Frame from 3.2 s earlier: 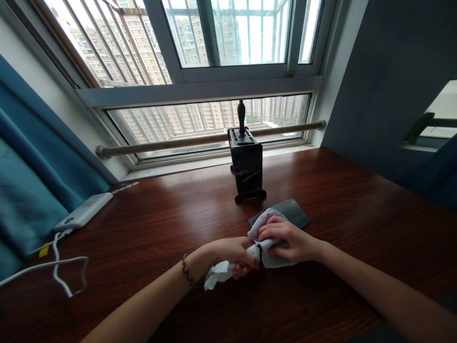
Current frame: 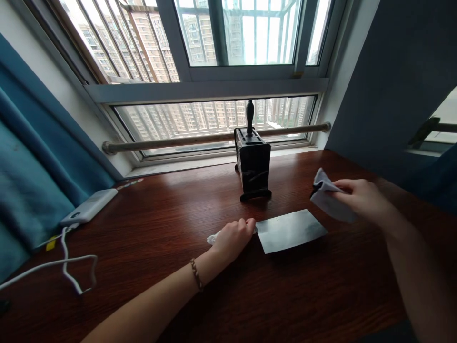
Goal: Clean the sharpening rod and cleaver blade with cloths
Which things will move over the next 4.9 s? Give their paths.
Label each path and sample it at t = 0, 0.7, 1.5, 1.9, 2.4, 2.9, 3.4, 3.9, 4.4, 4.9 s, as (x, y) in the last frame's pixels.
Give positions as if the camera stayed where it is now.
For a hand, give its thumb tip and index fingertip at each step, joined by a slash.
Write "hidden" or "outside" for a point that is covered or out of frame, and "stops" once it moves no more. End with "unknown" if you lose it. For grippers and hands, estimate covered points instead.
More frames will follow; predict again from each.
cleaver with white-wrapped handle: (278, 233) (277, 227) (278, 238) (269, 239) (291, 221) (273, 237) (267, 237) (275, 245) (277, 241) (278, 237)
white and black cloth: (307, 223) (260, 253) (342, 244) (287, 234) (264, 234) (295, 223) (280, 231) (263, 230) (276, 223) (297, 212)

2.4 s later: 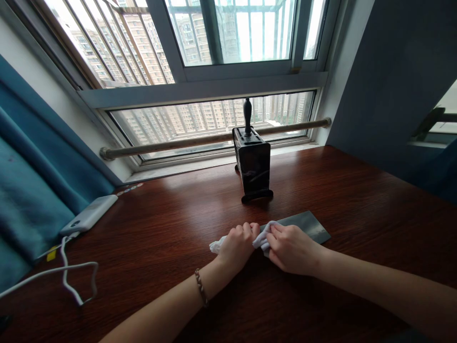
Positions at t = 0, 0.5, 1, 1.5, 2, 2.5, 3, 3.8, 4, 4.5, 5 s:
cleaver with white-wrapped handle: (294, 222) (277, 239) (270, 239) (280, 248) (281, 244) (282, 239) (277, 241) (277, 239) (276, 238) (269, 238) (278, 222)
white and black cloth: (267, 236) (299, 224) (283, 233) (266, 232) (279, 224) (301, 212) (291, 226) (292, 223) (292, 222) (287, 223) (284, 258)
right hand: (272, 250)/(270, 243) (299, 230)/(300, 231) (290, 244)/(278, 228) (266, 227)/(261, 227) (282, 220)/(277, 219) (303, 208)/(300, 209) (299, 220)/(290, 218) (299, 221)/(292, 220) (299, 219)/(294, 219) (289, 228)/(280, 216) (289, 270)/(276, 264)

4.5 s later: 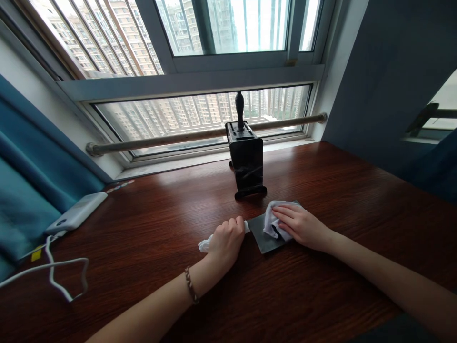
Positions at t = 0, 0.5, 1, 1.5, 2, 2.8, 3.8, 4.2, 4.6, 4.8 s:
cleaver with white-wrapped handle: (261, 234) (270, 218) (270, 232) (271, 232) (263, 234) (258, 234) (268, 218) (263, 235) (256, 229) (269, 218)
white and black cloth: (278, 220) (273, 255) (319, 240) (309, 235) (294, 226) (288, 237) (284, 250) (295, 245) (288, 245) (287, 252)
right hand: (281, 225)/(272, 213) (278, 267)/(265, 261) (290, 221)/(305, 230) (292, 215)/(296, 226) (278, 237)/(272, 218) (274, 248)/(264, 231) (273, 241)/(262, 225) (285, 221)/(283, 215) (280, 229)/(268, 215) (279, 240)/(263, 227)

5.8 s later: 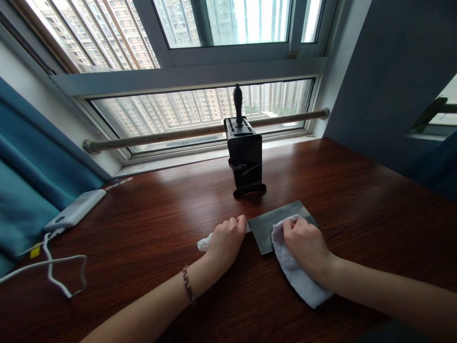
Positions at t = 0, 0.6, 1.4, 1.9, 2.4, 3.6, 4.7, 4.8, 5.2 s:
white and black cloth: (298, 265) (294, 285) (312, 274) (316, 268) hidden (280, 285) (303, 256) (309, 256) (315, 260)
right hand: (295, 229)/(293, 229) (280, 256)/(275, 249) (308, 241)/(305, 246) (295, 230)/(295, 238) unknown

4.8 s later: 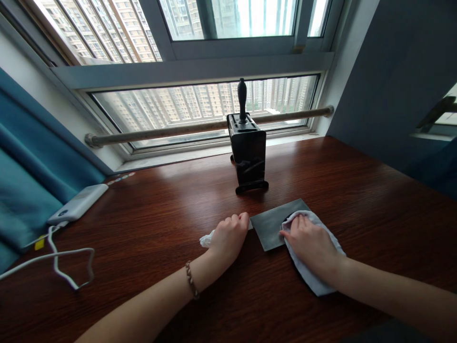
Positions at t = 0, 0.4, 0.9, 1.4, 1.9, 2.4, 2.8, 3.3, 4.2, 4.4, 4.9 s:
cleaver with white-wrapped handle: (271, 228) (272, 228) (294, 207) (268, 230) (272, 229) (263, 231) (262, 236) (262, 240) (273, 214) (269, 225) (268, 206)
white and black cloth: (311, 253) (317, 257) (285, 232) (304, 227) (315, 229) (296, 219) (289, 221) (285, 222) (280, 252) (300, 242) (325, 197)
right hand: (284, 231)/(297, 220) (290, 226)/(303, 228) (273, 245)/(260, 228) (280, 225)/(281, 206) (291, 214)/(303, 209) (278, 227)/(271, 214) (273, 235)/(265, 218) (271, 242)/(261, 219) (278, 262)/(273, 274) (284, 235)/(294, 255) (308, 182)/(307, 192)

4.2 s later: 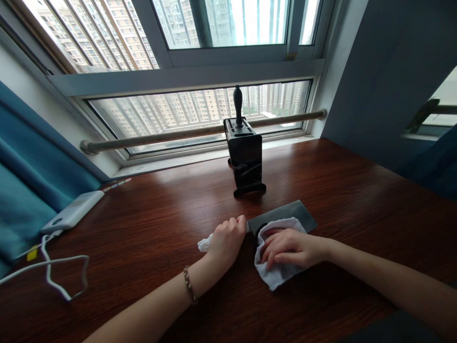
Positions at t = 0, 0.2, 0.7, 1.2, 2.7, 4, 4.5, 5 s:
cleaver with white-wrapped handle: (271, 216) (267, 227) (266, 208) (255, 197) (245, 182) hidden (200, 182) (195, 113)
white and black cloth: (278, 253) (298, 243) (321, 198) (307, 215) hidden (280, 212) (289, 215) (273, 229)
left hand: (235, 227)/(238, 228) (235, 227)/(239, 228) (232, 223)/(233, 222) (258, 243)/(245, 240) (256, 246)/(242, 239) unknown
right hand: (276, 263)/(272, 275) (281, 236)/(293, 256) (304, 183)/(304, 193) (299, 229)/(297, 221) unknown

